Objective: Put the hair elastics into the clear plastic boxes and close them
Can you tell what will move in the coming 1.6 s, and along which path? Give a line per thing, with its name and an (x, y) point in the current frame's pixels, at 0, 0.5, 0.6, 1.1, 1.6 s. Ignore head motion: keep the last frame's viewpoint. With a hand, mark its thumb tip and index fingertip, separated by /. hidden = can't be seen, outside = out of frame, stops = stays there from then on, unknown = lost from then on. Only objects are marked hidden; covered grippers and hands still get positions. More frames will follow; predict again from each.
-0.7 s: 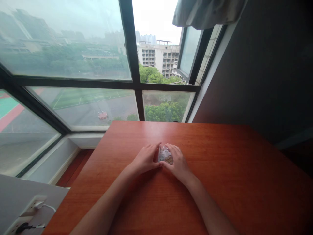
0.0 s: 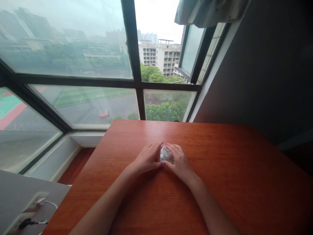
clear plastic box with hair elastics: (167, 155) (167, 155) (167, 155) (174, 148) (198, 142)
left hand: (163, 164)/(165, 143) (161, 164)/(166, 148) (161, 164)/(166, 147) (160, 161)/(165, 148) (160, 160)/(164, 154)
right hand: (164, 161)/(164, 146) (164, 162)/(164, 148) (164, 162)/(164, 147) (175, 156)/(173, 144) (195, 144)/(199, 138)

